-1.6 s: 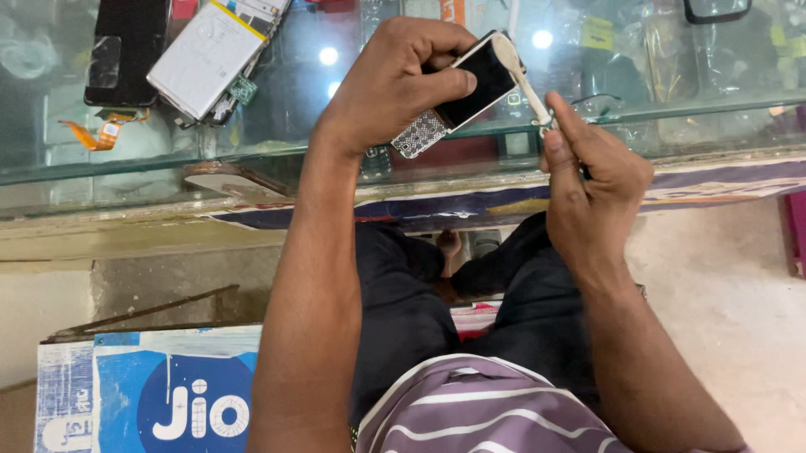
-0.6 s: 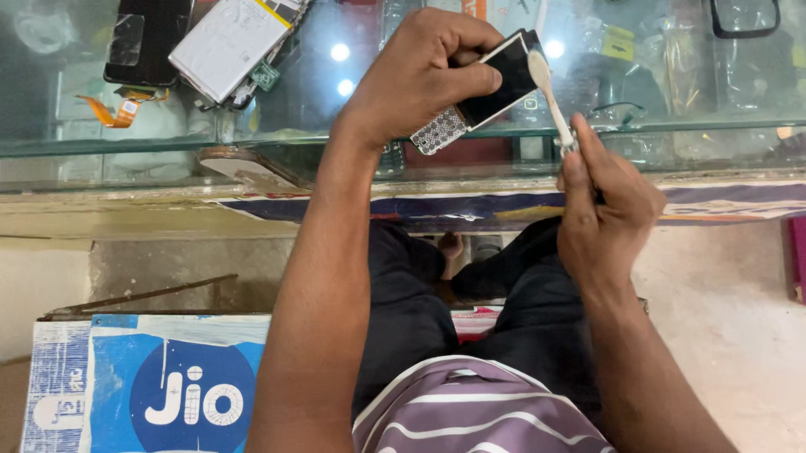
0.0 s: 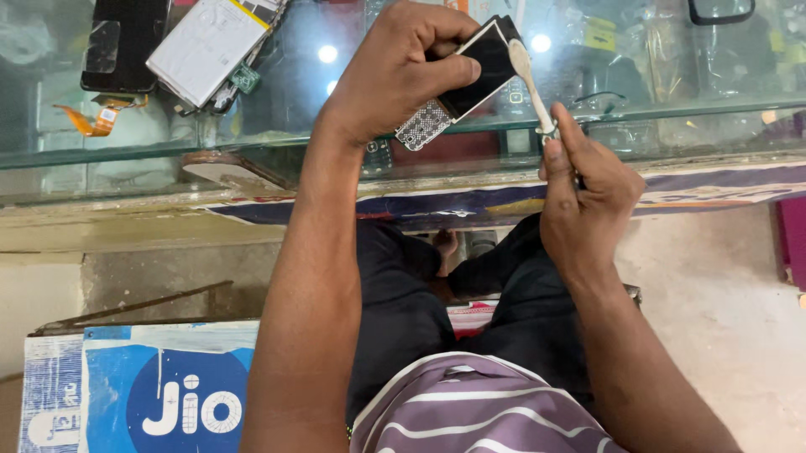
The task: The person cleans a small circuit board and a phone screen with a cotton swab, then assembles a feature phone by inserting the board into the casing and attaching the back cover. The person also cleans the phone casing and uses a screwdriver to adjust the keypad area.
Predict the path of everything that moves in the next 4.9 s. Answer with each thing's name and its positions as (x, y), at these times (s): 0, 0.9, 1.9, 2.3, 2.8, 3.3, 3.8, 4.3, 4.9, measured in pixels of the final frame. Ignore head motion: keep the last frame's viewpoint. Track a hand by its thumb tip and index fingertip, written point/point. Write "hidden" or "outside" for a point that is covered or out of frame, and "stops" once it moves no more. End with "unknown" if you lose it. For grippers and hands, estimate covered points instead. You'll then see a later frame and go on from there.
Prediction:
phone circuit board with screen: (461, 86) (462, 94) (458, 98) (458, 96) (454, 92) (461, 90) (468, 64) (483, 132) (430, 211)
white and teal toothbrush: (545, 123) (549, 113) (551, 132) (552, 121) (551, 123) (691, 278) hidden hidden hidden
left hand: (472, 70)/(480, 67) (474, 80)/(488, 68) (471, 84)/(482, 69) (474, 81)/(486, 65) (469, 78)/(484, 62) (473, 74)/(487, 60) (470, 51)/(485, 26) (479, 140)/(490, 116) (428, 211)/(422, 197)
right hand: (558, 146)/(563, 109) (555, 132)/(563, 91) (555, 150)/(561, 106) (558, 140)/(565, 97) (559, 145)/(565, 101) (674, 261)/(664, 264) (617, 338)/(614, 338) (613, 311)/(611, 312) (609, 283)/(609, 281)

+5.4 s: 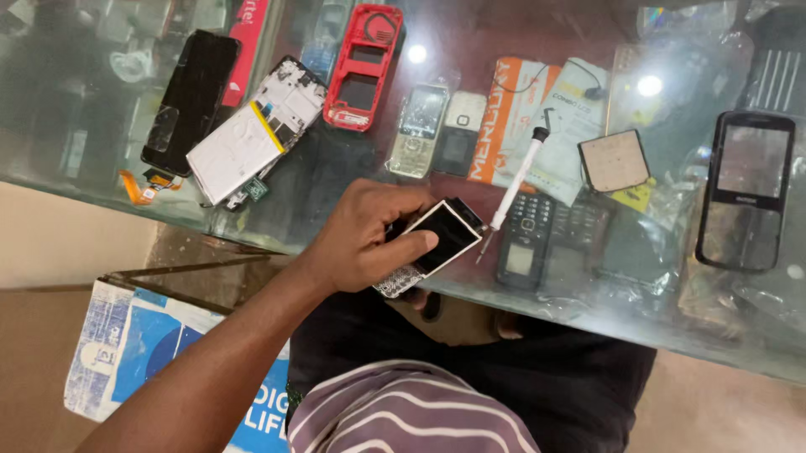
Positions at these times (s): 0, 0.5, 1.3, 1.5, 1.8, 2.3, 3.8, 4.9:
phone circuit board with screen: (431, 249) (431, 143) (481, 199) (498, 211) (494, 203) (496, 194) (491, 187) (485, 180)
white and teal toothbrush: hidden hidden (728, 450) (619, 368) (524, 236) (522, 238) (534, 291) (653, 220)
left hand: (425, 242)/(423, 232) (437, 125)/(441, 121) (470, 191)/(474, 173) (487, 207)/(486, 184) (486, 204)/(484, 168) (484, 200)/(481, 168) (481, 186)/(482, 153) (474, 173)/(474, 146)
right hand: (629, 368)/(633, 364) (635, 376)/(645, 371) (659, 360)/(686, 342) (630, 334)/(674, 303) (526, 251)/(538, 219) (530, 259)/(531, 237) (533, 298)/(540, 278) (666, 241)/(670, 218)

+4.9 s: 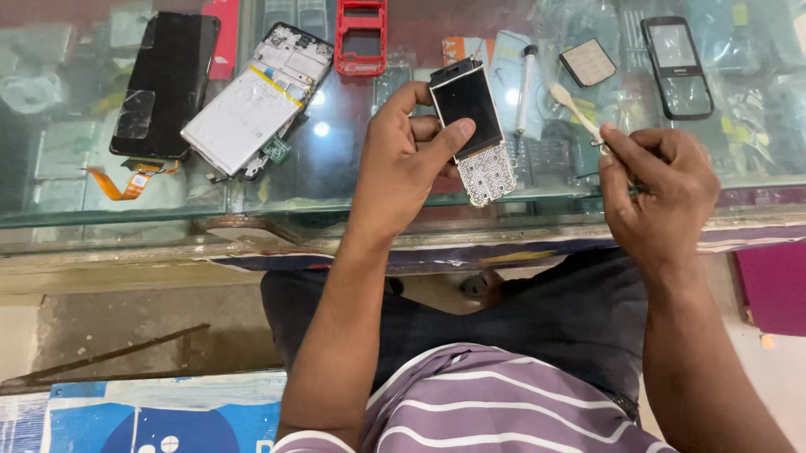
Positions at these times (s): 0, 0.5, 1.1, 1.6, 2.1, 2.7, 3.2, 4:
phone circuit board with screen: (474, 131) (446, 126) (446, 131) (455, 129) (461, 130) (464, 130) (456, 126) (456, 126)
white and teal toothbrush: (601, 138) (593, 128) (602, 129) (591, 122) stops
left hand: (469, 122)/(456, 104) (440, 120)/(420, 123) (434, 115)/(412, 95) (454, 160)/(455, 129) (452, 158)/(458, 126) (456, 155)/(462, 119) (441, 161)/(463, 120) (460, 161)/(461, 128)
right hand: (611, 155)/(611, 133) (605, 158)/(611, 135) (619, 171)/(622, 141) (570, 187)/(587, 160) (480, 189)/(480, 168) (478, 194)/(485, 172) (481, 196)/(491, 167) (485, 192)/(494, 173)

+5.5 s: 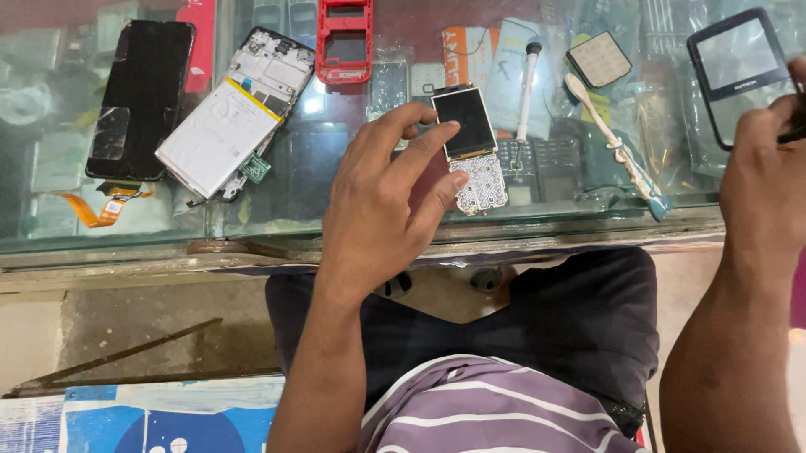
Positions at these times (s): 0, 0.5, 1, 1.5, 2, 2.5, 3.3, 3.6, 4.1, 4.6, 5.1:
white and teal toothbrush: (615, 145) (615, 145) (615, 145) (615, 145) (584, 150) (478, 310) (491, 291) (457, 334) (459, 346) (456, 342) (471, 330)
black phone front casing: (748, 83) (633, 203) (464, 236) (454, 236) (410, 263) (417, 288) (426, 297) (425, 301) (391, 280) (417, 306) (416, 313)
phone keypad with pale backing: (598, 60) (598, 60) (598, 60) (606, 70) (558, 130) stops
left hand: (463, 181)/(451, 130) (470, 236)/(432, 181) (453, 255)/(450, 219) (446, 258)/(436, 220) (395, 265)/(378, 211) (355, 267)/(434, 192) (365, 297)/(467, 216) (366, 294)/(464, 222) (338, 281)/(377, 206) (369, 283)/(416, 223) (371, 296)/(414, 228)
right hand: (751, 142)/(771, 125) (735, 280)/(714, 239) (606, 246)/(601, 230) (616, 83)/(632, 57) (610, 182)/(626, 158) (509, 318)/(507, 292) (492, 325)/(490, 302) (489, 326)/(488, 306) (485, 345)/(482, 323) (484, 326)/(482, 299) (487, 329)/(484, 306)

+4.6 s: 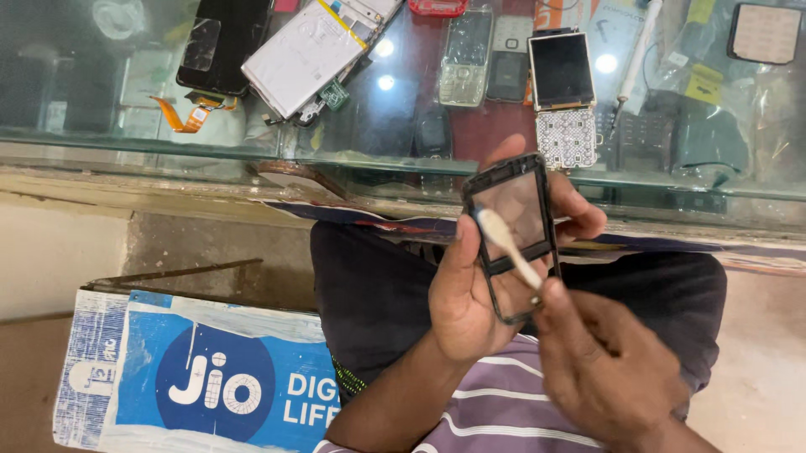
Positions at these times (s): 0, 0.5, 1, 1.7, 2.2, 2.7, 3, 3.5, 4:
white and teal toothbrush: (542, 289) (556, 283) (536, 293) (556, 284) (548, 281) (538, 287) (531, 300) outside hidden
black phone front casing: (514, 240) (512, 246) (486, 231) (519, 231) (528, 241) (523, 233) (513, 235) (509, 238) (510, 212)
phone keypad with pale backing: (763, 34) (763, 34) (763, 34) (763, 34) (763, 34) (763, 34) (763, 34) (763, 34) (796, 38)
left hand: (462, 211)/(517, 161) (464, 224)/(515, 165) (443, 211)/(482, 146) (454, 204)/(526, 137) (436, 233)/(544, 157) (441, 255)/(535, 150) (419, 235)/(520, 144) (440, 187)/(519, 145) (427, 156)/(518, 127)
right hand: (561, 288)/(570, 255) (560, 293)/(568, 265) (549, 303)/(556, 276) (564, 287)/(574, 262) (562, 284)/(570, 259) (546, 287)/(556, 257) (554, 293)/(565, 270) outside (703, 138)/(774, 89)

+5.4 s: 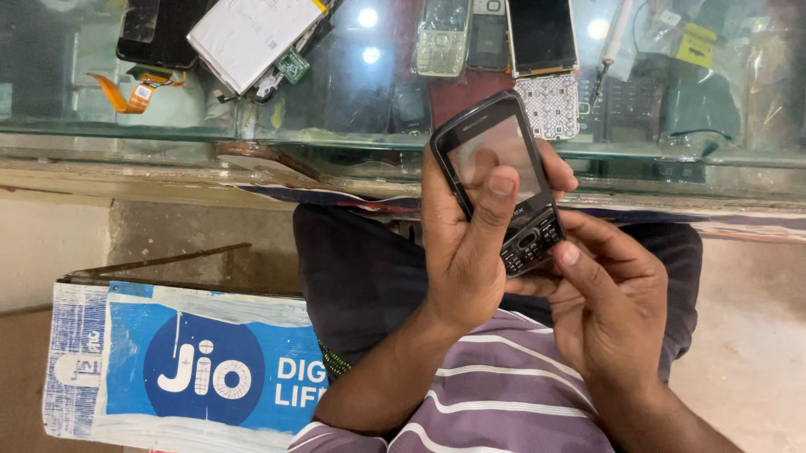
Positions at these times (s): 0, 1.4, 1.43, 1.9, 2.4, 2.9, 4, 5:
phone circuit board with screen: (545, 58) (545, 58) (545, 58) (545, 58) (545, 58) (545, 58) (545, 58) (570, 52)
black phone front casing: (501, 186) (529, 173) (527, 172) (556, 177) (571, 172) (561, 176) (558, 73) (567, 72)
phone keypad with pale backing: (531, 243) (568, 221) (566, 221) (577, 230) (580, 229) (570, 230) (566, 106) (601, 91)
left hand: (504, 175)/(511, 158) (534, 211)/(528, 167) (534, 209)/(527, 166) (539, 217)/(524, 163) (540, 226)/(528, 174) (533, 226)/(517, 189) (499, 37)/outside (517, 46)/outside
right hand: (564, 250)/(558, 214) (599, 234)/(585, 212) (602, 235)/(584, 215) (610, 232)/(588, 215) (601, 232)/(595, 206) (576, 253)/(606, 206) (581, 156)/(611, 102) (578, 158)/(615, 94)

